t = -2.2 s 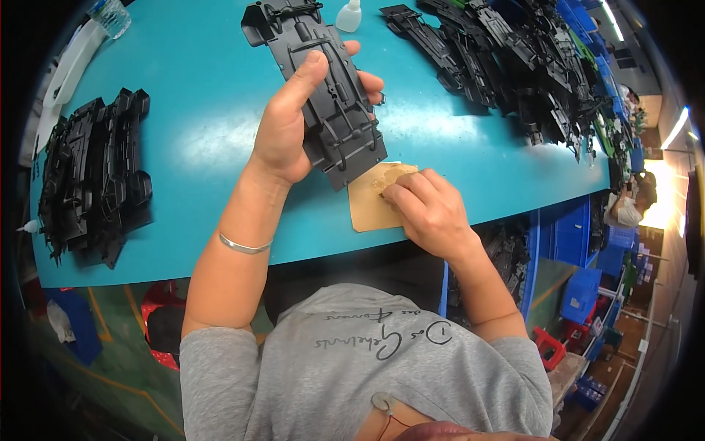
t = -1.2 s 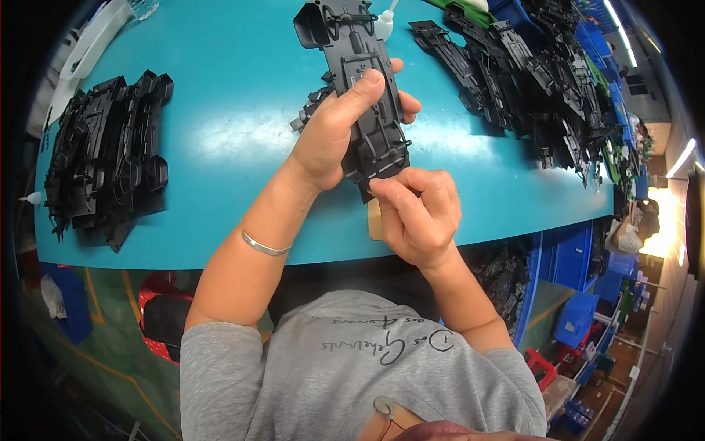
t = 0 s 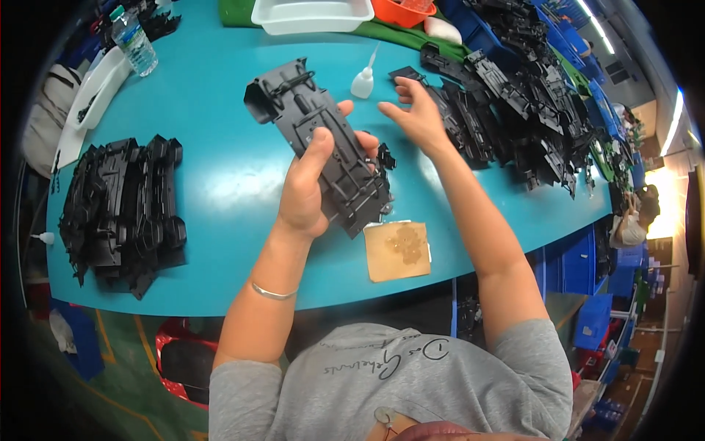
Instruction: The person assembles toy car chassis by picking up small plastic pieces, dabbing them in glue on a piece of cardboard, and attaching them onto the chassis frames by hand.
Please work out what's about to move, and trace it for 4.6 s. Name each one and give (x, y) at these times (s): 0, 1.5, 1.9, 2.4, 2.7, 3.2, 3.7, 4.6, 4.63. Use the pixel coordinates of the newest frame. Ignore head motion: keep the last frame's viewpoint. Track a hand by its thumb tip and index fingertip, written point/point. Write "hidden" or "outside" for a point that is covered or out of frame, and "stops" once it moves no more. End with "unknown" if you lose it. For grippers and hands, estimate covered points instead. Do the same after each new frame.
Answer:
small white glue bottle: (362, 83) (460, 242) (459, 242) (454, 242) (453, 241) (453, 241) (453, 189) (377, 90) (377, 90)
left hand: (322, 124)/(348, 108) (292, 110)/(343, 99) unknown
right hand: (378, 107)/(395, 80) (472, 239)/(471, 235) (472, 239)/(471, 234) (469, 240)/(468, 235) (469, 240)/(468, 236) (469, 240)/(468, 236) (448, 200)/(444, 181) (393, 160)/(394, 150) (391, 164)/(394, 155)

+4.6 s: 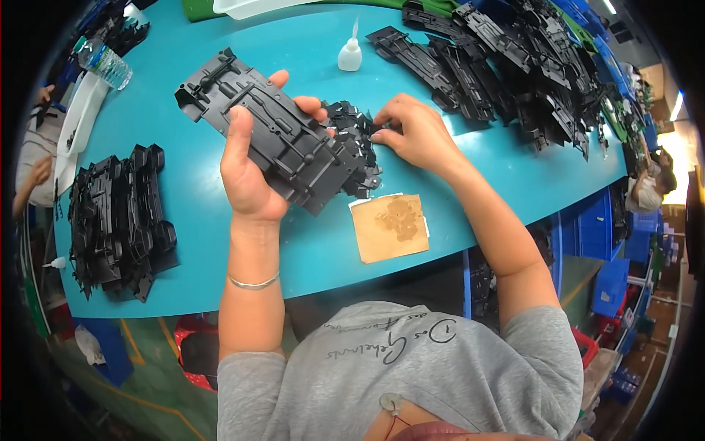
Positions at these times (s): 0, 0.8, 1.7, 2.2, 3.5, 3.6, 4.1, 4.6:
black toy car chassis: hidden (285, 133) (288, 131) (293, 128) (304, 128) stops
small black plastic piece: (373, 128) (389, 215) (424, 186) (406, 204) (377, 187) (377, 186) (383, 182) (383, 183)
right hand: (379, 134)/(381, 123) (406, 222)/(402, 216) (429, 182)/(426, 185) (417, 200)/(417, 197) (391, 187)/(389, 183) (391, 188)/(388, 182) (393, 185)/(395, 177) (400, 181)/(396, 178)

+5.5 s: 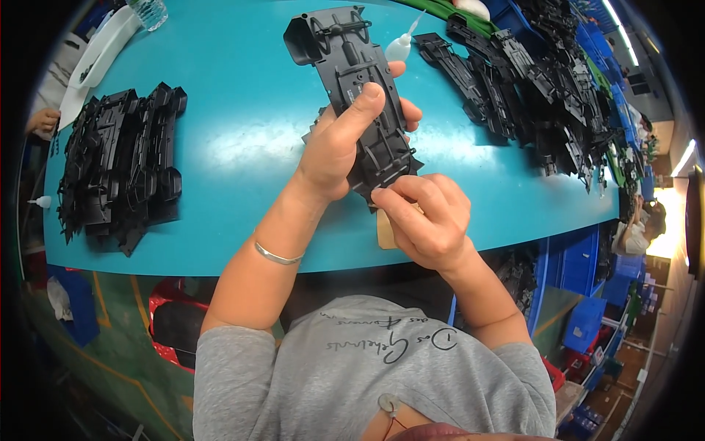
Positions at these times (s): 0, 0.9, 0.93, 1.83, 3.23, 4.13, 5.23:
black toy car chassis: (359, 101) (355, 108) (354, 107) (361, 104) (362, 102) (125, 141) hidden
small black plastic piece: (372, 198) (408, 211) (408, 211) (385, 200) (372, 197) hidden hidden
left hand: (368, 77)/(395, 71) (357, 69)/(388, 64) (358, 68)/(389, 64) (372, 77)/(396, 73) (374, 81)/(396, 75) (117, 66)/(120, 61) unknown
right hand: (392, 203)/(383, 192) (420, 211)/(418, 209) (420, 210)/(419, 207) (404, 201)/(392, 193) (394, 202)/(381, 190) (527, 246)/(531, 238) (567, 212)/(575, 208)

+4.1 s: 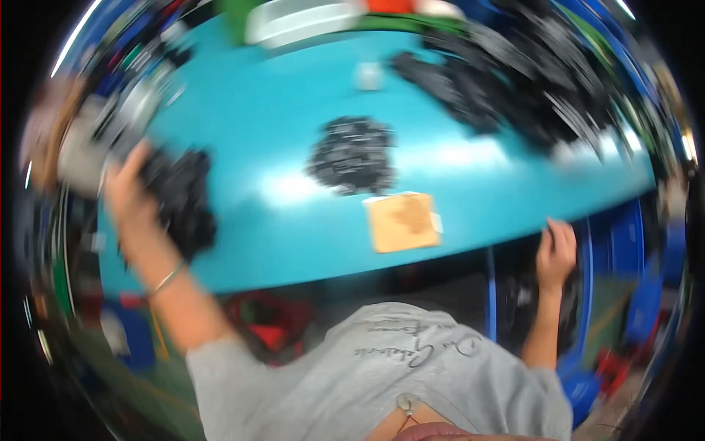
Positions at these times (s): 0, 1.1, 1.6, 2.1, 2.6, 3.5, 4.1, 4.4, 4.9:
black toy car chassis: (430, 83) (430, 83) (430, 83) (419, 78) (403, 89) (285, 159) (288, 127) (296, 128) (302, 132)
black toy car chassis: hidden hidden (560, 119) (519, 150) (506, 152) stops
small black plastic piece: hidden hidden hidden hidden hidden hidden hidden (386, 162) (408, 165)
left hand: (145, 146)/(146, 141) (109, 150)/(102, 135) (308, 144)/(306, 123) (425, 76)/(418, 81) (401, 102)/(397, 86) (285, 178)/(321, 146) (284, 134)/(297, 102) (298, 131)/(311, 103) (306, 133)/(321, 108)
right hand: (550, 228)/(551, 219) (588, 181)/(596, 175) (556, 142)/(569, 133) (531, 183)/(551, 177) (523, 177)/(538, 158) (418, 113)/(417, 105) (392, 168)/(396, 159) (391, 167)/(393, 159) (410, 162)/(399, 160)

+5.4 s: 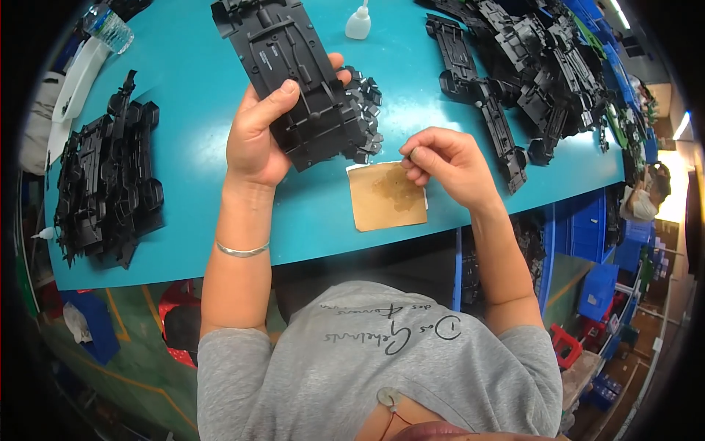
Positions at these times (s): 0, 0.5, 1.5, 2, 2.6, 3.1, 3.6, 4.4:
black toy car chassis: (292, 77) (298, 82) (307, 83) (329, 81) (329, 78) (332, 75) (275, 68) (291, 66)
small black plastic piece: (407, 157) (382, 185) (389, 180) (358, 172) (347, 172) (343, 173) hidden hidden
left hand: (294, 77)/(318, 51) (298, 77)/(318, 49) (265, 56)/(329, 45) (298, 69)/(358, 64) (302, 70)/(360, 62) (310, 75)/(363, 68) (235, 63)/(303, 40) (264, 63)/(330, 50)
right hand: (411, 153)/(399, 153) (403, 192)/(395, 181) (401, 178)/(400, 176) (365, 172)/(363, 167) (364, 171)/(356, 165) (366, 177)/(352, 165) (388, 84)/(383, 73) (436, 100)/(435, 105)

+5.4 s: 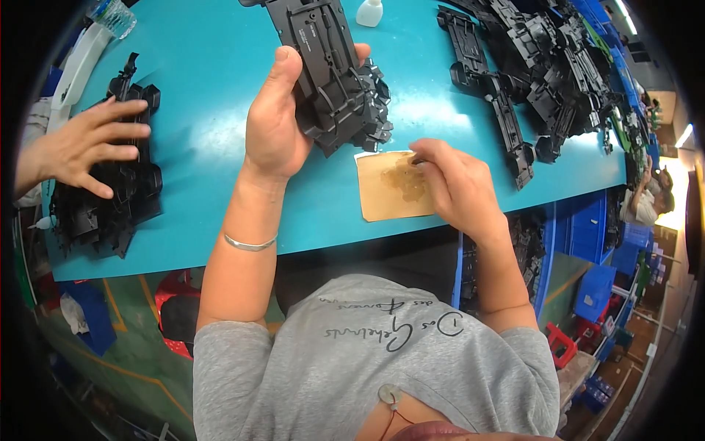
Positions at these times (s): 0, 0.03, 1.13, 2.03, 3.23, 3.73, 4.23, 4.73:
black toy car chassis: (317, 57) (317, 58) (327, 57) (321, 54) (330, 56) (310, 52) (292, 49) (140, 139)
black toy car chassis: (466, 49) (466, 49) (466, 49) (466, 49) (466, 49) (466, 49) (466, 49) (482, 39)
small black plastic piece: (416, 160) (415, 163) (393, 172) (432, 148) (386, 136) (383, 135) hidden hidden
left hand: (276, 41)/(346, 34) (276, 41)/(346, 34) (284, 38)/(350, 33) (283, 45)/(352, 40) (273, 52)/(367, 49) unknown
right hand: (424, 169)/(412, 151) (423, 172)/(413, 156) (405, 171)/(404, 167) (434, 147)/(433, 150) (395, 141)/(399, 133) (392, 143)/(396, 136) (464, 91)/(476, 60) (493, 66)/(498, 54)

